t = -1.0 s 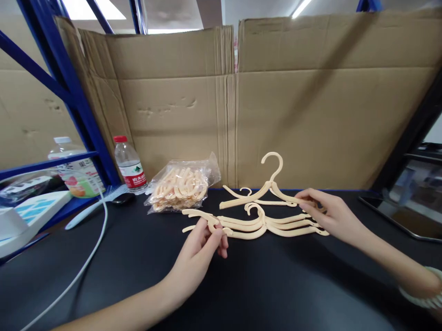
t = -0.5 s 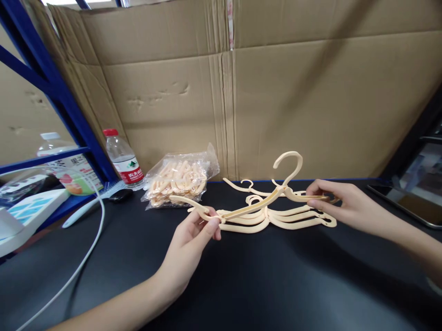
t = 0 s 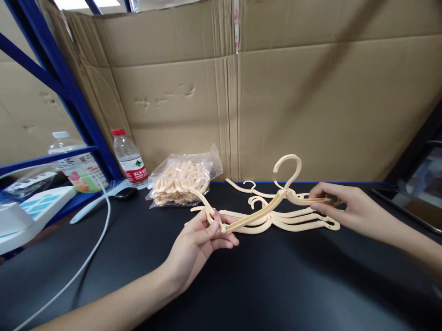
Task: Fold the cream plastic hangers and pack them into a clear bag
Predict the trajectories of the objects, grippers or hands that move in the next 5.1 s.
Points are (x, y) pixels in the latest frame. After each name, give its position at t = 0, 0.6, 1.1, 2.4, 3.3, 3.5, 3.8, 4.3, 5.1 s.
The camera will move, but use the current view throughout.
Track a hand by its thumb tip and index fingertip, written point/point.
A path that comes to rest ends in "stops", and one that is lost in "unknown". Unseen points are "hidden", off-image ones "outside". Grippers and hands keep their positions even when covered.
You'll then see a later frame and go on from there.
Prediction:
cream plastic folding hanger: (284, 193) (281, 201) (269, 200) (265, 220) (272, 224) stops
left hand: (225, 221)/(226, 224) (225, 228)/(219, 229) (218, 226)/(208, 223) (246, 287)/(266, 297) (243, 280)/(255, 273) (243, 280)/(253, 272) (244, 280)/(255, 273) (247, 276)/(253, 266) (249, 278)/(257, 280)
right hand: (309, 204)/(315, 206) (307, 205)/(310, 208) (302, 210)/(302, 211) (298, 228)/(305, 238) (317, 234)/(316, 237) (315, 233)/(315, 235) (315, 230)/(314, 232) (309, 223)/(311, 224) (321, 191)/(319, 195)

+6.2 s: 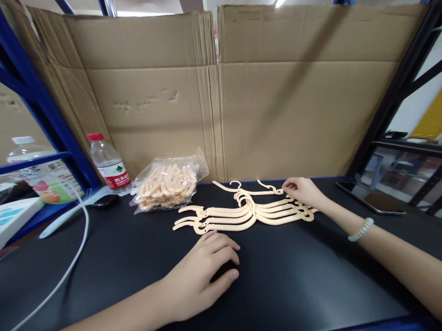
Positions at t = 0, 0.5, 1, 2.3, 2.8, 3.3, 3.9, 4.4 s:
cream plastic folding hanger: (239, 190) (239, 190) (239, 190) (239, 190) (254, 176) (262, 192) (267, 196) (267, 205)
left hand: (235, 272)/(242, 271) (232, 273)/(241, 272) (231, 274)/(240, 270) (209, 219)/(208, 231) (214, 222)/(209, 228) (215, 217)/(211, 220) (213, 218)/(211, 223) (214, 223)/(211, 228)
right hand: (286, 188)/(283, 191) (266, 187)/(270, 186) (267, 181)/(270, 184) (249, 194)/(252, 197) (266, 187)/(265, 184) (272, 201)/(272, 202) (274, 202)/(278, 207) (275, 206)/(271, 210)

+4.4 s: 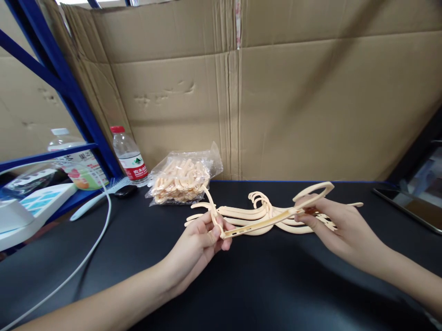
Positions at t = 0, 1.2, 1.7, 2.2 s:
cream plastic folding hanger: (292, 211) (291, 192) (275, 220) (274, 226)
left hand: (227, 225)/(224, 230) (231, 227)/(224, 229) (251, 304)/(261, 262) (254, 299)/(252, 236)
right hand: (301, 213)/(295, 217) (300, 206)/(296, 205) (286, 228)/(288, 239) (278, 236)/(275, 211)

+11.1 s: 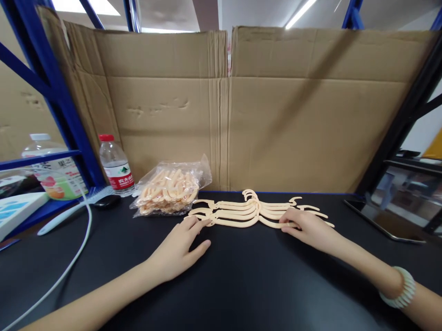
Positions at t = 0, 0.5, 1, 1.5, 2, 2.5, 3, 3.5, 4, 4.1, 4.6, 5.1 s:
cream plastic folding hanger: (258, 217) (269, 195) (256, 207) (247, 215) (252, 224) (245, 216) (249, 221) (245, 272) (249, 272) (249, 280) (242, 279) (241, 281)
left hand: (207, 239)/(213, 223) (206, 232)/(205, 226) (212, 241)/(209, 212) (213, 239)/(218, 229) (213, 238)/(216, 235) (208, 229)/(210, 229) (207, 225)/(205, 227) (227, 243)/(225, 253) (235, 258)/(235, 259) (235, 258)/(234, 258) (225, 246)/(222, 230) (238, 316)/(246, 264)
right hand: (285, 225)/(284, 228) (294, 209)/(296, 211) (284, 222)/(281, 222) (283, 222)/(277, 219) (288, 216)/(278, 213) (284, 221)/(278, 221) (289, 214)/(285, 200) (256, 255)/(244, 251) (251, 261)/(244, 265) (249, 268)/(239, 269) (251, 262)/(236, 253) (261, 288)/(246, 281)

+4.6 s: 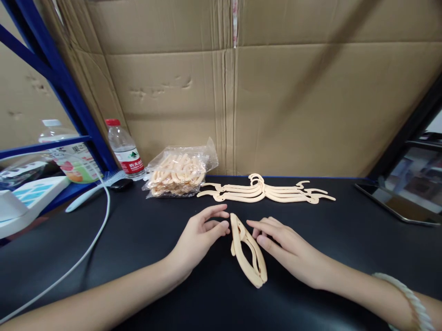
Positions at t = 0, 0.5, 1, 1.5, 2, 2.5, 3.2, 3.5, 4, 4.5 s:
cream plastic folding hanger: (264, 194) (264, 194) (264, 194) (264, 194) (264, 194) (264, 194) (264, 194) (265, 194) (269, 184) (264, 181)
cream plastic folding hanger: (248, 251) (247, 252) (240, 234) (239, 228) stops
left hand: (232, 222)/(229, 208) (245, 279)/(252, 238) (237, 261)/(242, 221) (236, 251)/(241, 215) (233, 251)/(239, 217) (234, 251)/(240, 217) (219, 209)/(224, 198) (219, 201)/(223, 196) (212, 198)/(215, 186) (223, 211)/(220, 178)
right hand: (257, 236)/(243, 228) (267, 258)/(252, 252) (263, 250)/(245, 230) (262, 251)/(246, 225) (262, 253)/(247, 224) (262, 255)/(246, 224) (302, 193)/(296, 192) (297, 199)/(295, 202) (306, 185)/(303, 189) (300, 186)/(297, 190)

